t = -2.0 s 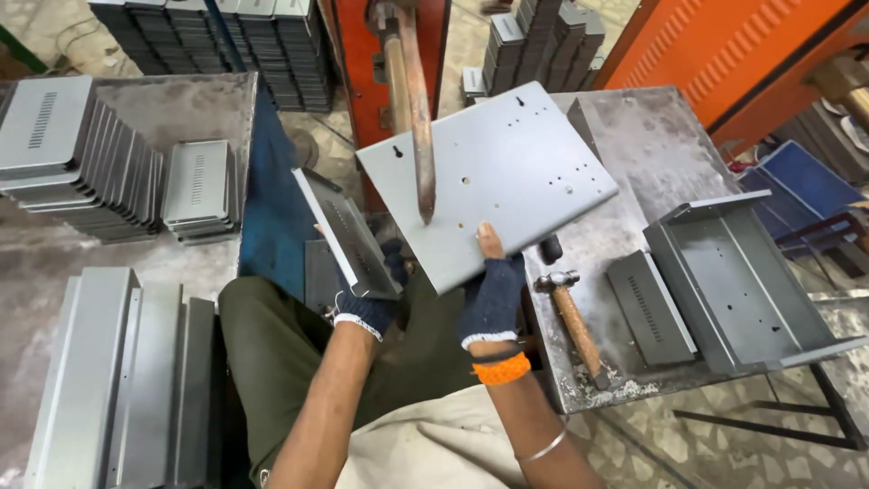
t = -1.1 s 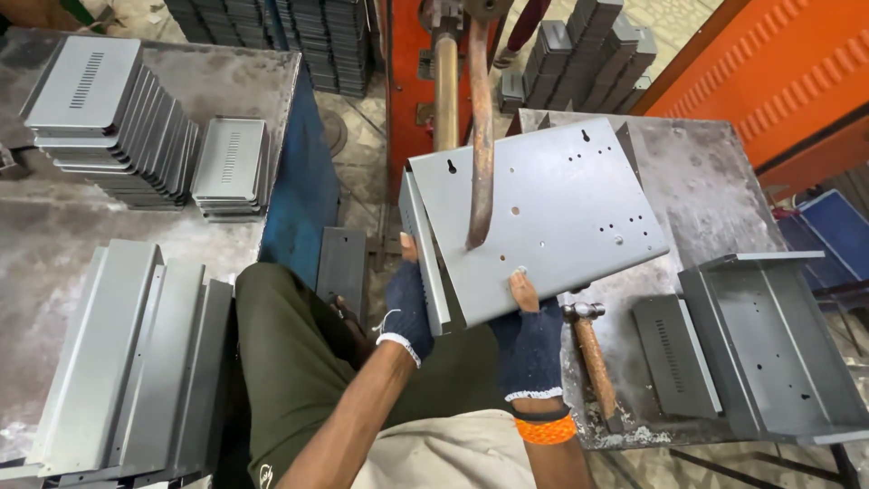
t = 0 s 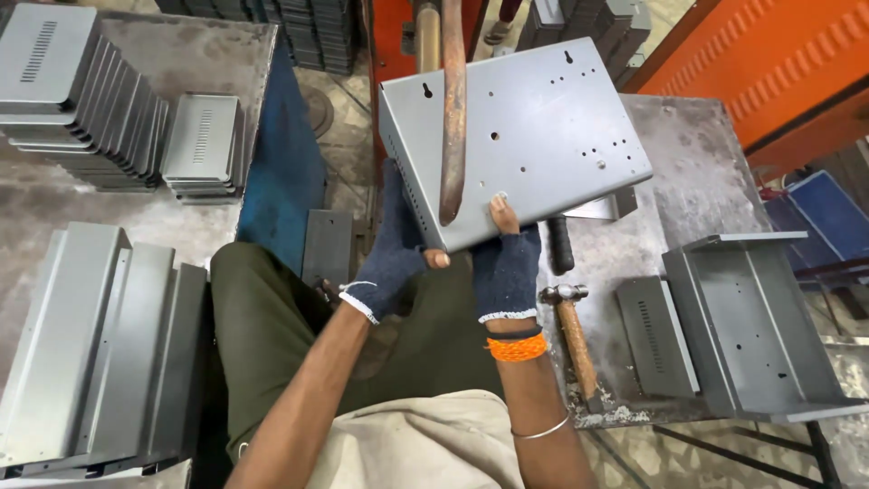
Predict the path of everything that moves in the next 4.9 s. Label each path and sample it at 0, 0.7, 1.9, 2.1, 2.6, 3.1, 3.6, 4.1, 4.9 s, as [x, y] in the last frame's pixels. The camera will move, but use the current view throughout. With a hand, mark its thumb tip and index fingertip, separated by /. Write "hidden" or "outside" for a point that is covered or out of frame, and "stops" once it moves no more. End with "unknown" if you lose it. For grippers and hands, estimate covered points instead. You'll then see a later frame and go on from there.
grey sheet-metal chassis with holes: [516, 143] [513, 128] [512, 116] [512, 118] [516, 152] [510, 160] [510, 148] [513, 156] [518, 146]
grey vented end panel: [409, 174] [406, 162] [402, 160] [402, 163] [425, 226] [478, 257] [484, 253] [483, 257] [489, 251]
left hand: [450, 265]/[392, 160] [446, 247]/[385, 155] [424, 177]/[381, 143] [426, 191]/[382, 144] [386, 175]/[358, 145] [393, 192]/[417, 171] [409, 195]/[422, 171] [410, 205]/[386, 143] [410, 191]/[426, 179]
right hand: [493, 212]/[507, 191] [498, 184]/[499, 184] [492, 185]/[497, 167] [500, 204]/[479, 186] [526, 229]/[523, 207] [567, 216]/[552, 208] [577, 216]/[559, 206] [575, 211]/[570, 202] [577, 207]/[558, 202]

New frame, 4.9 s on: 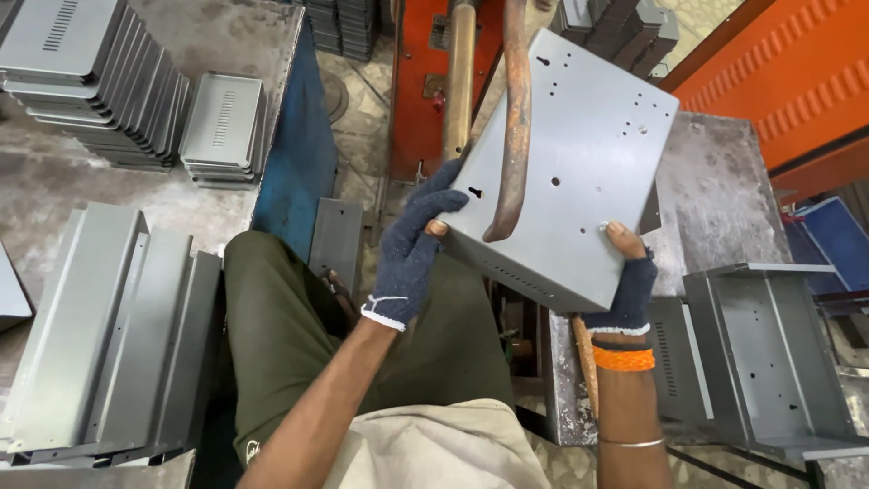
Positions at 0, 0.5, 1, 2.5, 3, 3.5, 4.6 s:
grey sheet-metal chassis with holes: [559, 170] [565, 168] [560, 153] [490, 140] [488, 121] [517, 217] [476, 270]
grey vented end panel: [519, 276] [518, 283] [525, 266] [454, 255] [445, 237] [433, 260] [424, 311]
ball-peen hammer with wooden handle: [585, 360] [585, 360] [585, 360] [585, 360] [585, 360] [585, 360] [514, 347]
left hand: [448, 213]/[466, 201] [450, 214]/[469, 204] [469, 230]/[477, 191] [404, 237]/[383, 186] [399, 216]/[373, 174] [461, 252]/[433, 214] [461, 251]/[412, 255]
right hand: [609, 234]/[588, 226] [619, 252]/[612, 234] [625, 223]/[615, 205] [547, 205]/[538, 193] [548, 204]/[533, 187] [513, 266]/[515, 259] [512, 343]/[502, 347]

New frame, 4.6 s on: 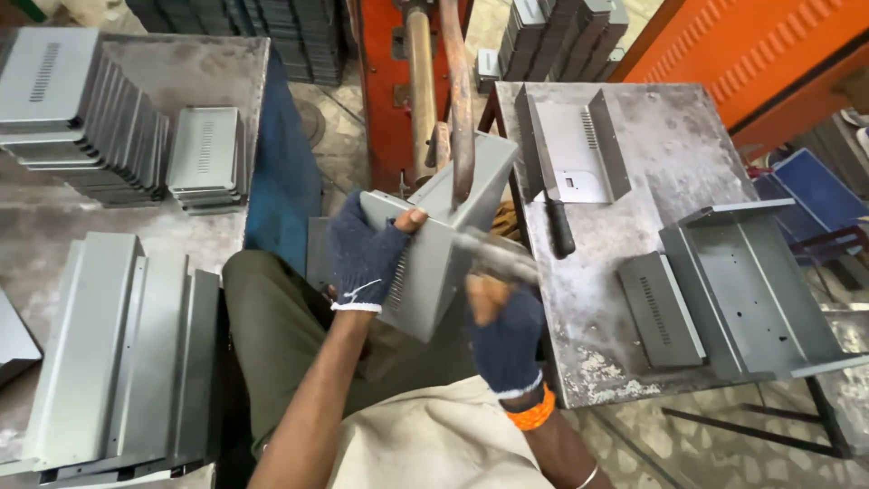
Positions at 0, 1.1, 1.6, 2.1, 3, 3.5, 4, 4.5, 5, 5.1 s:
grey sheet-metal chassis with holes: [448, 224] [470, 189] [506, 187] [543, 175] [541, 178] [536, 164] [533, 160] [538, 162] [455, 279] [445, 282]
grey vented end panel: [405, 269] [392, 220] [411, 194] [434, 199] [432, 203] [429, 185] [425, 199] [434, 202] [410, 269] [419, 269]
ball-peen hammer with wooden handle: [492, 288] [573, 298] [582, 314] stops
left hand: [431, 207]/[387, 221] [416, 200]/[376, 156] [429, 189]/[412, 133] [451, 214]/[433, 142] [447, 212]/[435, 149] [449, 190]/[428, 120] [403, 169]/[425, 150] [385, 148]/[435, 153] [320, 244]/[348, 243] [316, 252]/[333, 255]
right hand: [488, 282]/[480, 288] [570, 297]/[571, 273] [478, 155]/[494, 177] [504, 151]/[526, 173] [500, 160]/[525, 181] [500, 134]/[519, 158] [498, 149]/[512, 156] [492, 147]/[508, 157] [523, 219]/[518, 259] [544, 228]/[525, 250]

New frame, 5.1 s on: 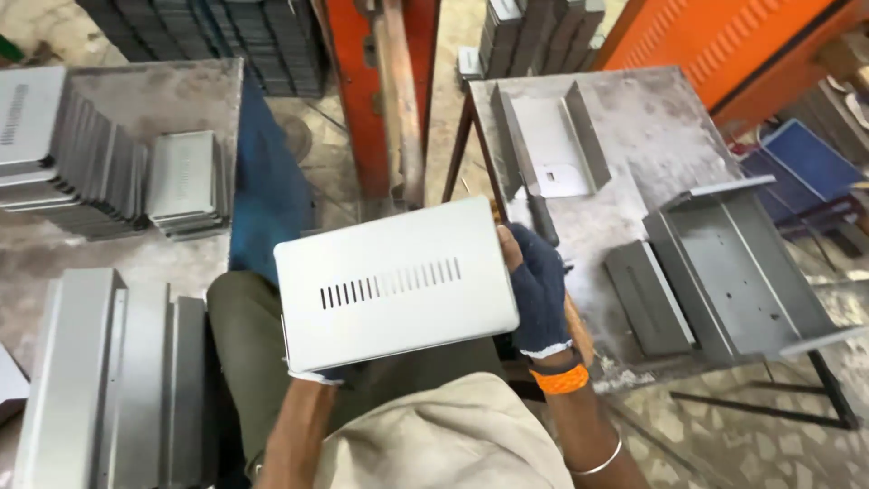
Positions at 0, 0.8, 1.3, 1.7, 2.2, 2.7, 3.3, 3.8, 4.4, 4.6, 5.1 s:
grey sheet-metal chassis with holes: [421, 292] [301, 193] [296, 171] [295, 169] [298, 173] [315, 158] [319, 159] [313, 230] [358, 305] [361, 299] [375, 301]
grey vented end panel: [394, 281] [433, 237] [435, 220] [435, 215] [436, 220] [439, 199] [446, 212] [448, 261] [467, 270] [464, 261] [477, 263]
ball-peen hammer with wooden handle: [577, 326] [577, 326] [577, 326] [577, 326] [577, 326] [577, 326] [577, 326] [577, 326] [563, 300] [566, 337] [554, 355]
left hand: [294, 273]/[313, 275] [380, 179]/[353, 206] [369, 162]/[352, 177] [373, 165]/[358, 169] [382, 176]/[365, 174] [390, 153]/[370, 148] [399, 161]/[382, 160] [387, 213]/[368, 232] [400, 257]/[390, 288] [396, 254]/[394, 284] [406, 254]/[406, 283]
right hand: [505, 232]/[490, 255] [421, 236]/[434, 172] [423, 227]/[440, 169] [423, 220]/[436, 162] [426, 223]/[436, 169] [453, 179]/[450, 158] [443, 194]/[446, 169] [445, 263]/[453, 195] [549, 291]/[559, 287] [565, 301]/[560, 291] [544, 319]/[543, 339]

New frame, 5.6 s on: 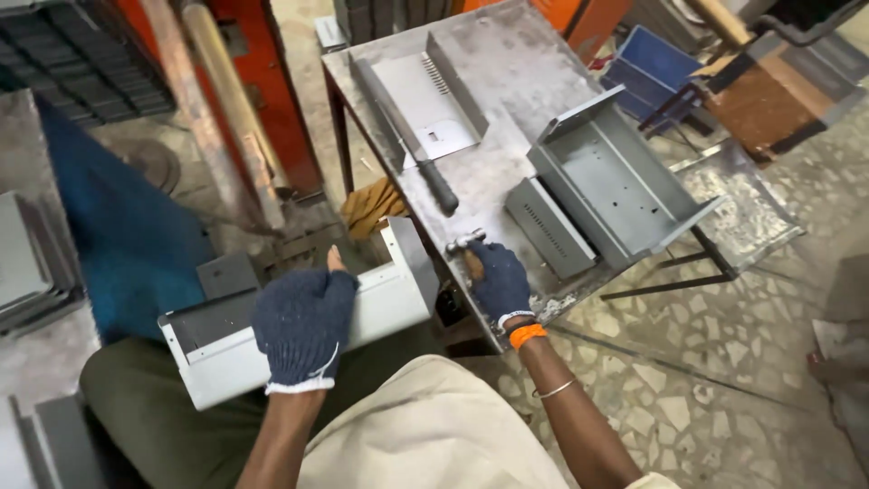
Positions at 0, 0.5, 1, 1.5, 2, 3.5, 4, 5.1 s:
grey sheet-metal chassis with holes: [299, 323] [605, 205] [642, 151] [556, 186] stops
grey vented end panel: [411, 261] [677, 261] [583, 169] [475, 208] stops
grey sheet-metal chassis with holes: [14, 441] [14, 441] [14, 441] [14, 441] outside [117, 234] outside [333, 197]
grey vented end panel: [14, 251] [14, 251] [14, 251] [14, 251] [14, 251] [1, 226] [74, 372] [262, 283]
left hand: [338, 271]/[332, 312] [597, 316]/[590, 257] [522, 309]/[520, 299] [178, 306]/[167, 276] outside outside/[2, 258] [92, 351]/[114, 317] [231, 279]/[284, 278]
right hand: [474, 268]/[468, 242] [758, 169]/[717, 217] [594, 200]/[610, 184] [362, 261]/[372, 258] [163, 362]/[169, 350] [188, 276]/[216, 222] [112, 236]/[159, 131] [377, 257]/[375, 242]

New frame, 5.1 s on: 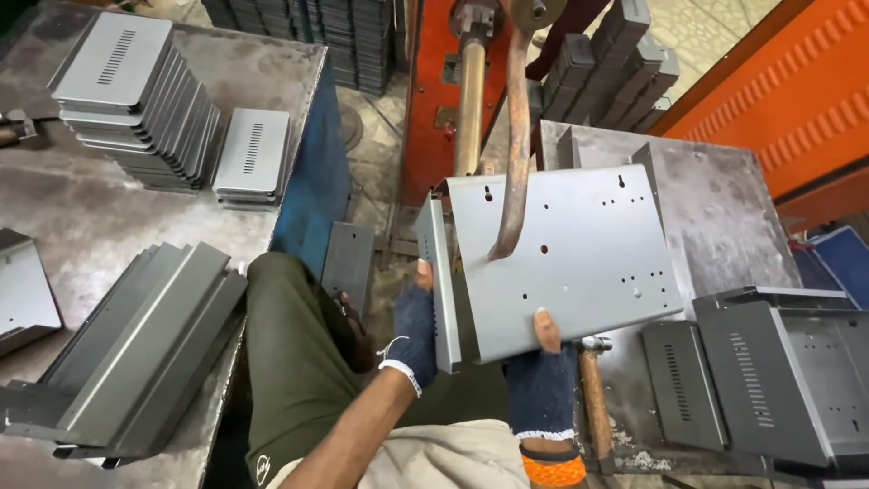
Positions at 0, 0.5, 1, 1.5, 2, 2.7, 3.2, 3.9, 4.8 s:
grey sheet-metal chassis with holes: [563, 261] [566, 257] [570, 223] [564, 185] [567, 183] [577, 184] [538, 216] [570, 198] [582, 199]
grey vented end panel: [437, 283] [446, 266] [447, 250] [449, 201] [455, 200] [459, 205] [464, 307] [523, 297] [528, 305]
left hand: [418, 266]/[445, 285] [449, 239]/[459, 267] [495, 347]/[439, 226] [486, 291]/[435, 183] [489, 283]/[439, 180] [488, 292]/[440, 185] [399, 237]/[404, 201] [463, 226]/[486, 203] [475, 227]/[491, 215]
right hand: [544, 321]/[538, 303] [543, 314]/[543, 296] [563, 289]/[538, 265] [549, 238]/[548, 224] [554, 227]/[552, 221] [551, 249]/[545, 234] [565, 292]/[551, 281] [624, 253]/[614, 242] [628, 276]/[608, 256]

